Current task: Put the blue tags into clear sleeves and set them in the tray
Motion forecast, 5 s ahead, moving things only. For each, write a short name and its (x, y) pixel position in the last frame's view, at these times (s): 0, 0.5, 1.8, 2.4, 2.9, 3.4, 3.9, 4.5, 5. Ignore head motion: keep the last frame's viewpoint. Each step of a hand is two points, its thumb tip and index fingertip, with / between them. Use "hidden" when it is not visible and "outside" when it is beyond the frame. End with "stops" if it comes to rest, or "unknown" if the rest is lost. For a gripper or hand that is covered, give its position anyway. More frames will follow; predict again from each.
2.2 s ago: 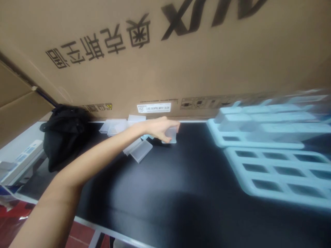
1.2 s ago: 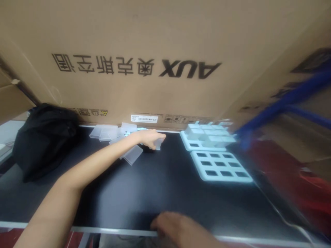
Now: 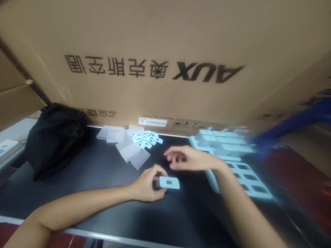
clear sleeve with blue cap: (164, 183) (161, 182) (161, 179) (162, 178) (162, 179) (161, 181) (207, 152) (209, 148) (207, 149)
blue stick with handle: hidden hidden (147, 135) (182, 168) (182, 174) (170, 180) (222, 154) (221, 149) (218, 149)
left hand: (164, 191)/(165, 178) (163, 190)/(164, 181) (164, 188)/(164, 179) (166, 186)/(166, 176) (166, 187)/(166, 177) (166, 188)/(167, 177) (167, 187)/(167, 183) (166, 186)/(166, 188) (165, 185)/(166, 188)
right hand: (169, 167)/(164, 158) (150, 138)/(147, 137) (151, 138)/(147, 139) (175, 170)/(177, 172) (175, 176)/(176, 181) (173, 185)/(165, 181) (217, 154)/(213, 149) (219, 150)/(215, 143) (218, 151)/(212, 147)

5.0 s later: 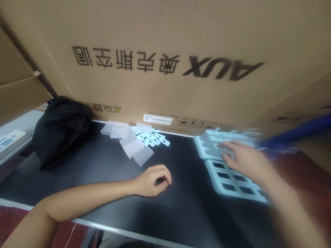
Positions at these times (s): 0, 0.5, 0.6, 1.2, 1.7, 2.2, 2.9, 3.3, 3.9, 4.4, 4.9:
blue stick with handle: (226, 150) (231, 153) (231, 153) (231, 153) (231, 153) (231, 153) (231, 153) hidden hidden hidden hidden
clear plastic sleeve: (132, 146) (132, 146) (132, 146) (132, 146) (135, 146) (138, 144) (162, 180) (165, 180) (164, 175) (162, 176) (159, 182)
blue slotted tag: hidden hidden hidden (165, 143) (165, 143) (165, 143) (174, 146) (188, 163) (179, 170) (176, 175) (168, 183)
left hand: (169, 183)/(169, 186) (167, 188)/(170, 192) (167, 189)/(170, 193) (162, 173)/(164, 174) (134, 155)/(134, 145) (140, 154)/(140, 139) (164, 197)/(164, 172) (167, 195)/(165, 171) (169, 190)/(167, 166) (167, 190)/(169, 168) (171, 204)/(168, 165)
right hand: (225, 152)/(219, 147) (231, 156)/(228, 148) (230, 162)/(229, 158) (218, 167)/(217, 166) (173, 157)/(173, 157) (167, 148)/(166, 145) (176, 147)/(174, 148) (188, 164)/(189, 163) (177, 165)/(182, 173) (174, 168)/(179, 177) (167, 178)/(170, 186)

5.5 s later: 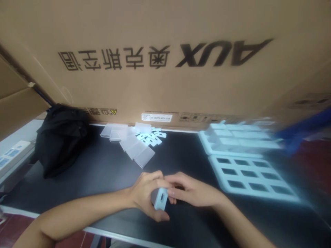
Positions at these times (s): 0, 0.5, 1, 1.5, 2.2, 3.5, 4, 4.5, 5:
clear plastic sleeve: (156, 196) (157, 200) (157, 200) (156, 197) (155, 187) (162, 178) (162, 175) (245, 167) (247, 164)
blue slotted tag: (161, 199) (163, 202) (161, 200) (161, 197) (160, 187) (173, 176) (170, 173) (264, 168) (265, 162)
blue stick with handle: hidden hidden (152, 131) (152, 131) (166, 133) (184, 173) (174, 172) (275, 169) (273, 163)
left hand: (171, 231)/(172, 188) (169, 223)/(174, 193) (166, 216)/(172, 197) (166, 213)/(172, 193) (170, 207)/(170, 181) (168, 186)/(169, 171) (166, 182)/(163, 174) (167, 187)/(168, 181) (168, 187)/(169, 183)
right hand: (164, 191)/(165, 197) (161, 138)/(160, 139) (158, 133)/(155, 134) (158, 133)/(154, 133) (174, 136)/(171, 135) (177, 177)/(174, 175) (165, 180)/(167, 163) (246, 165)/(267, 156) (246, 160)/(271, 152)

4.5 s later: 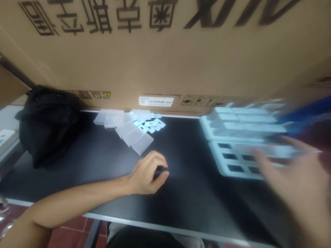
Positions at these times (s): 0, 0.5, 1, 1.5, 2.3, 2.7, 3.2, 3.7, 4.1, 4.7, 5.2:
clear plastic sleeve: (248, 150) (248, 147) (229, 141) (227, 141) stops
blue slotted tag: (269, 151) (269, 145) (239, 141) (236, 140) hidden hidden hidden hidden hidden hidden hidden
blue stick with handle: (282, 152) (278, 145) (245, 141) (242, 140) (243, 142) (243, 142) (243, 142) (243, 142) hidden hidden hidden
left hand: (166, 173)/(166, 168) (166, 174)/(167, 169) (166, 174)/(168, 171) (165, 174)/(167, 173) (164, 177)/(167, 180) (165, 184)/(168, 184) (165, 185)/(167, 184) (165, 185)/(167, 184) (164, 187)/(166, 187) (165, 190)/(166, 188) (165, 189)/(166, 189)
right hand: (249, 148)/(272, 138) (249, 144)/(276, 134) (224, 142)/(242, 132) (217, 141)/(239, 134) (226, 145)/(250, 129) (159, 134)/(155, 131) (153, 127)/(151, 125) (155, 127)/(154, 127) (144, 138)/(148, 142) (142, 145)/(148, 148) (146, 146)/(150, 144)

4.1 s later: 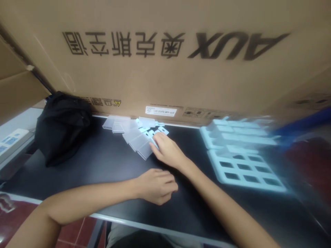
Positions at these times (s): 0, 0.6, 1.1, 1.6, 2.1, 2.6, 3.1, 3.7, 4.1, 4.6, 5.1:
clear plastic sleeve: (145, 150) (145, 150) (145, 150) (145, 150) (147, 149) (170, 172) (167, 179) (167, 169) (167, 174) (164, 171) (163, 171)
blue slotted tag: (153, 142) (151, 147) (156, 147) (165, 148) (171, 156) (180, 167) (192, 156) (187, 156) (180, 163) (178, 164) (171, 171)
left hand: (169, 191)/(170, 191) (169, 194)/(170, 192) (169, 193)/(170, 193) (169, 194)/(170, 193) (169, 195)/(170, 194) (176, 189)/(163, 167) (176, 183)/(165, 170) (165, 176)/(163, 166) (168, 180)/(167, 165) (162, 178)/(169, 166) (172, 184)/(170, 162)
right hand: (152, 143)/(155, 146) (149, 149)/(156, 153) (155, 150)/(158, 148) (162, 149)/(160, 151) (144, 157)/(154, 145) (172, 180)/(164, 161) (187, 157)/(182, 146) (189, 151)/(187, 151) (182, 164)/(175, 153) (181, 169)/(171, 153) (174, 165)/(172, 161)

